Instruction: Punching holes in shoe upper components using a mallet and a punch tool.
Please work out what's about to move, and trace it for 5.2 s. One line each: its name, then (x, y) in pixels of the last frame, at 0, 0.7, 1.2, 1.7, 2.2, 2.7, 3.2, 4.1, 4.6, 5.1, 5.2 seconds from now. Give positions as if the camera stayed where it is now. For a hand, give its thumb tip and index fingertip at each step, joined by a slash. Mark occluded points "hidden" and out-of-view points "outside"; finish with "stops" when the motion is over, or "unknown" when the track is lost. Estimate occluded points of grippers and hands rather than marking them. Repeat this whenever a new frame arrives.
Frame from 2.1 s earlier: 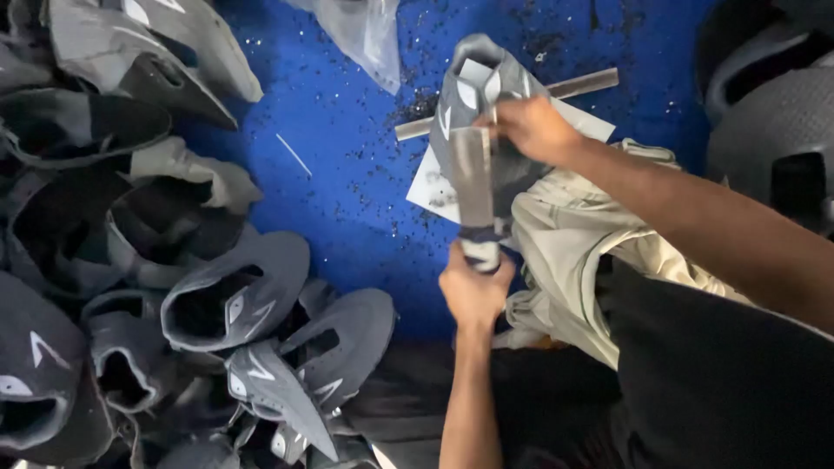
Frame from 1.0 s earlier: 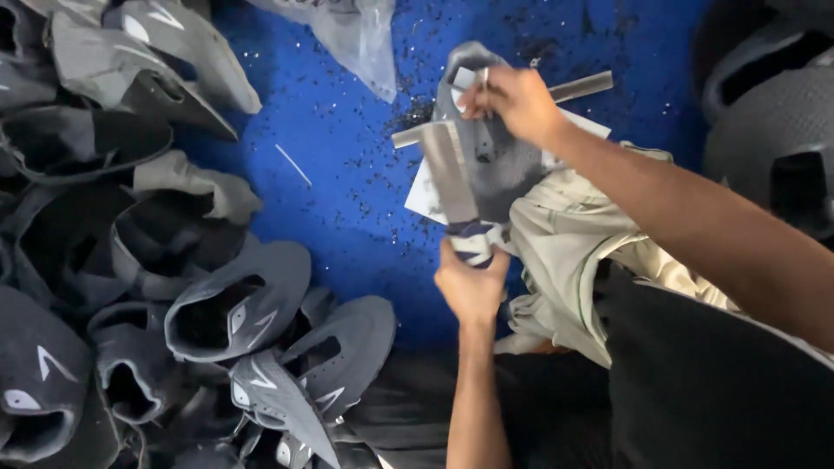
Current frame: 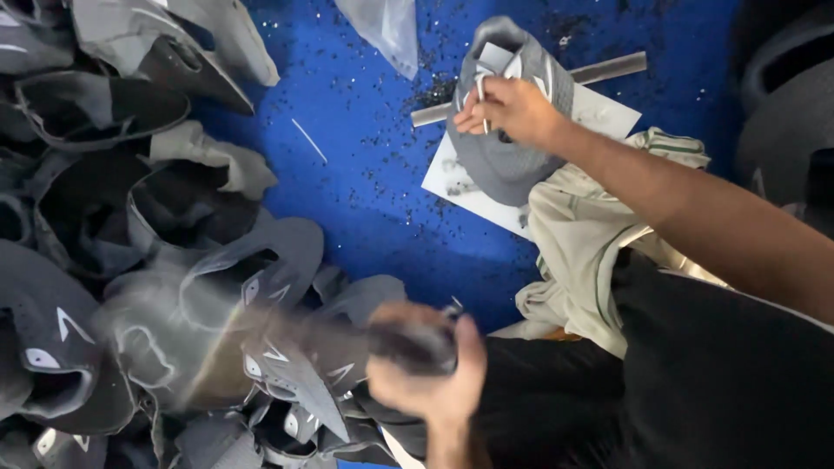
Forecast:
flat metal bar mallet with wrapped handle: (300, 341) (374, 389) (371, 380) (345, 362) (341, 252) (474, 276) (521, 320) stops
small metal hole punch: (483, 104) (482, 102) (484, 78) (487, 69) (493, 42) (554, 25) (764, 72) hidden hidden (649, 92) (641, 88)
gray shoe upper with white marks: (511, 115) (511, 115) (511, 115) (511, 115) (511, 115) (511, 115) (532, 104) outside stops
gray shoe upper with white marks: hidden hidden hidden hidden hidden hidden hidden (498, 170) (526, 126) (543, 113) (543, 113)
white cutting board: (528, 154) (528, 154) (528, 154) (528, 154) (528, 154) (528, 154) (528, 154) (528, 154) (528, 154) (566, 181) (561, 180)
long narrow metal strip: (528, 90) (528, 90) (528, 90) (528, 90) (528, 90) (528, 90) (528, 90) (528, 90) (528, 90) (546, 104) (542, 103)
left hand: (466, 319)/(417, 312) (468, 269)/(434, 278) (480, 277)/(425, 279) (480, 272)/(428, 270) (488, 276)/(443, 267) (500, 304)/(474, 298) (482, 99)/(449, 86) (468, 186)/(450, 171) (485, 203)/(510, 173) (483, 150)/(448, 112) (473, 135)/(445, 110)
right hand: (474, 111)/(469, 114) (474, 109)/(473, 112) (474, 81)/(472, 86) (481, 72)/(478, 77) (484, 37)/(480, 39) (537, 36)/(533, 43) (726, 87)/(716, 77) (554, 165)/(573, 105) (609, 158)/(567, 118) (651, 99)/(641, 65) (653, 100)/(636, 69)

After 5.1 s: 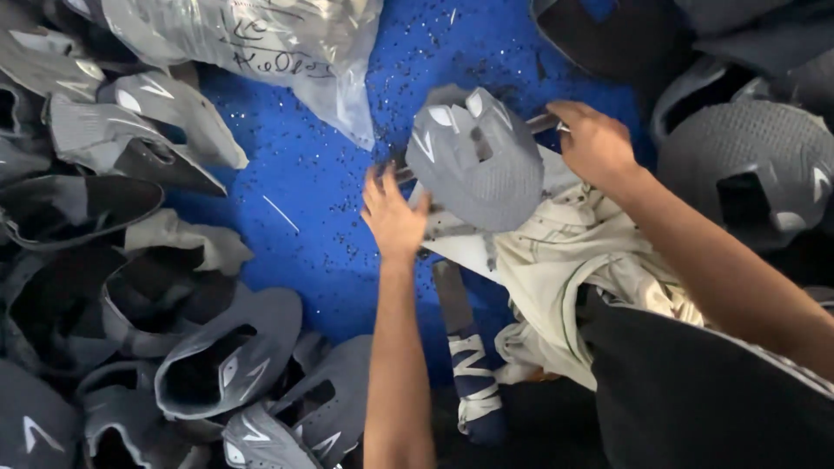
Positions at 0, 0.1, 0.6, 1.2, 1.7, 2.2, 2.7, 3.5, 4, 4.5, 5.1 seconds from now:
flat metal bar mallet with wrapped handle: (467, 349) (467, 349) (467, 349) (467, 349) (467, 349) (469, 349) (403, 411) (423, 345) (335, 390) (362, 224) (358, 212)
small metal hole punch: (562, 128) (555, 125) hidden hidden (520, 159) (472, 136) (473, 176) (473, 161) (470, 116) (467, 99) (473, 75)
gray shoe upper with white marks: (477, 156) (477, 156) (477, 146) (470, 152) (459, 156) stops
white cutting board: (502, 215) (497, 214) (472, 192) stops
long narrow metal strip: (480, 146) (475, 146) (461, 152) stops
left hand: (428, 194)/(389, 164) (417, 181)/(387, 163) (470, 204)/(468, 140) (451, 227)/(462, 200) (478, 278)/(481, 254) (494, 371)/(460, 349) (489, 351)/(422, 337) (490, 284)/(463, 273) (454, 325)/(395, 331) (461, 274)/(429, 271) (468, 263)/(431, 261)
right hand: (565, 133)/(551, 106) (567, 134)/(548, 109) (534, 154)/(501, 99) (530, 183)/(504, 148) (501, 172)/(514, 172) (465, 148)/(467, 147) (475, 181)/(459, 176) (481, 144)/(470, 156) (465, 113)/(455, 123) (460, 88)/(453, 95) (464, 67)/(461, 77)

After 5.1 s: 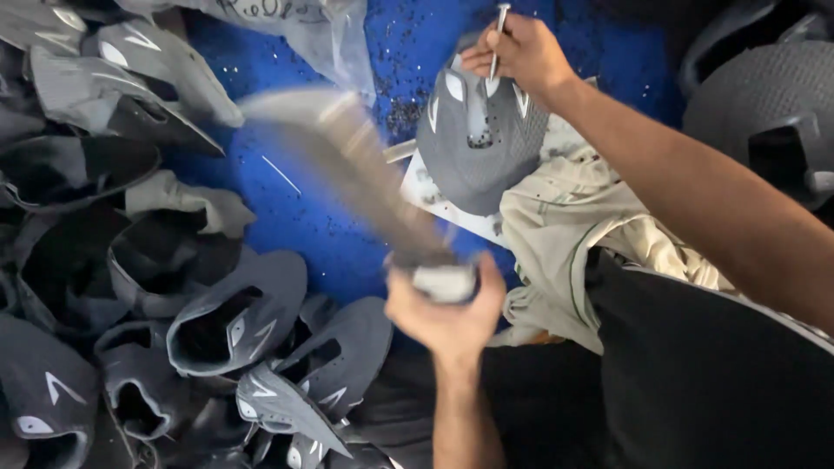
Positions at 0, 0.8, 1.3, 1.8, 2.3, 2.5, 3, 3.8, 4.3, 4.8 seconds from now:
flat metal bar mallet with wrapped handle: (371, 195) (264, 441) (404, 220) (414, 213) (430, 209) (298, 280) (349, 215) (468, 339) stops
small metal hole punch: (498, 43) (451, 111) (450, 90) (454, 99) (453, 100) (454, 76) (454, 56) (583, 46) hidden hidden
gray shoe upper with white marks: (482, 128) (482, 128) (482, 128) (482, 128) (482, 128) (482, 128) (482, 128) (482, 128) outside outside
left hand: (485, 249)/(446, 245) (438, 353)/(396, 352) (470, 269)/(443, 265) (470, 260)/(445, 254) (479, 249)/(452, 247) (452, 273)/(408, 268) (457, 263)/(420, 263) (442, 210)/(412, 204) (308, 270)/(320, 241) (425, 178)/(408, 172)
right hand: (488, 33)/(485, 45) (443, 112)/(440, 120) (443, 100)/(441, 109) (444, 107)/(440, 114) (444, 110)/(435, 106) (443, 72)/(439, 83) (444, 47)/(439, 59) (554, 58)/(548, 52) outside (502, 162)/(517, 116)

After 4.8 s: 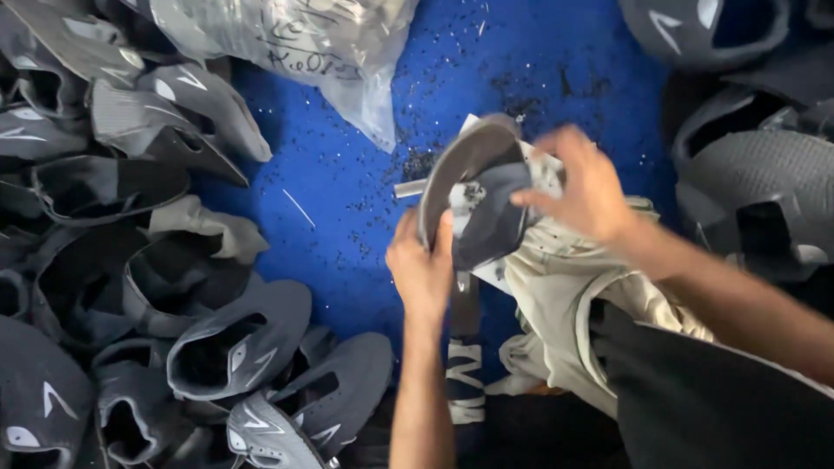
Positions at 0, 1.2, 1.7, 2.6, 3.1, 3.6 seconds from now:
flat metal bar mallet with wrapped handle: (465, 349) (465, 349) (475, 302) (489, 240) (367, 422) (451, 308)
small metal hole punch: hidden hidden (526, 144) (507, 147) (497, 148) (551, 113)
gray shoe upper with white marks: (476, 193) (494, 196) (488, 173) stops
left hand: (444, 209)/(428, 202) (477, 268)/(484, 220) (501, 304)/(490, 261) (503, 304)/(476, 293) (485, 352)/(450, 342) (483, 342)/(455, 336)
right hand: (514, 201)/(530, 160) (571, 213)/(536, 187) (517, 156)/(511, 151) (504, 201)/(487, 193) (491, 153)/(483, 158) (541, 124)/(537, 128)

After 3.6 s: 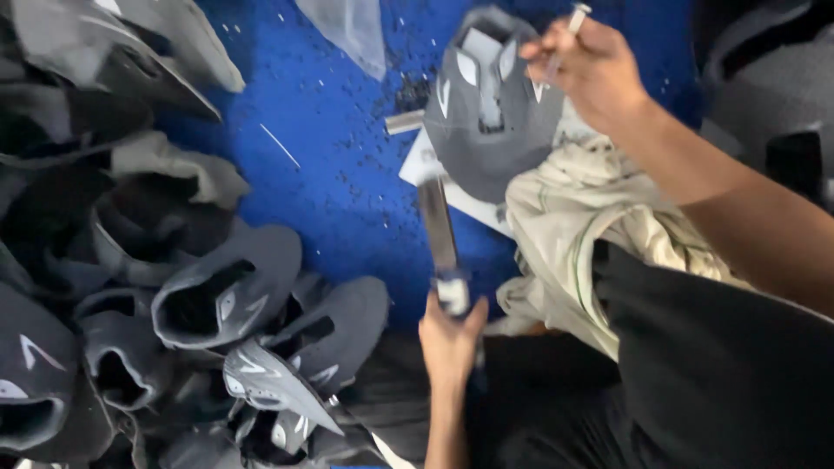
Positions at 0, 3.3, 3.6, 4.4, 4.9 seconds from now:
flat metal bar mallet with wrapped handle: (447, 267) (459, 294) (459, 294) (459, 266) (463, 268)
small metal hole punch: (566, 42) hidden (530, 56) hidden hidden
left hand: (482, 301)/(452, 295) (538, 363)/(532, 332) (503, 329)/(440, 297) (480, 296)/(442, 263) (487, 303)/(459, 274)

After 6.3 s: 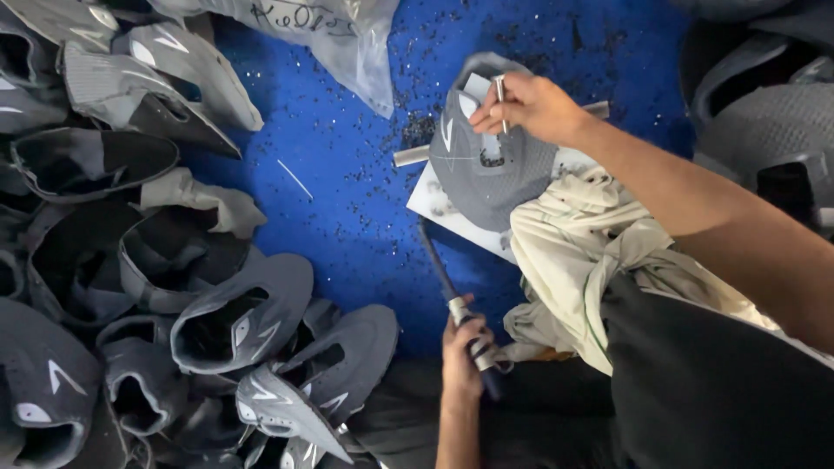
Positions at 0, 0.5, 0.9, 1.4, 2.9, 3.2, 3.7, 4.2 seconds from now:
flat metal bar mallet with wrapped handle: (459, 307) (398, 273) (472, 216) (421, 381) (370, 430) (463, 208) (415, 385) (410, 388)
small metal hole punch: (502, 104) (494, 116) (504, 107) (491, 105) (463, 127) (464, 131) (464, 136) (465, 107)
left hand: (473, 325)/(466, 297) (497, 332)/(435, 291) (510, 262)/(482, 248) (491, 280)/(444, 274) (466, 347)/(414, 346) (485, 268)/(461, 265) (473, 288)/(441, 288) (473, 291)/(429, 294)
right hand: (493, 105)/(490, 105) (499, 124)/(490, 118) (505, 119)/(493, 114) (489, 111)/(479, 114) (457, 131)/(454, 135) (468, 160)/(454, 154) (464, 137)/(457, 139) (463, 114)/(461, 117)

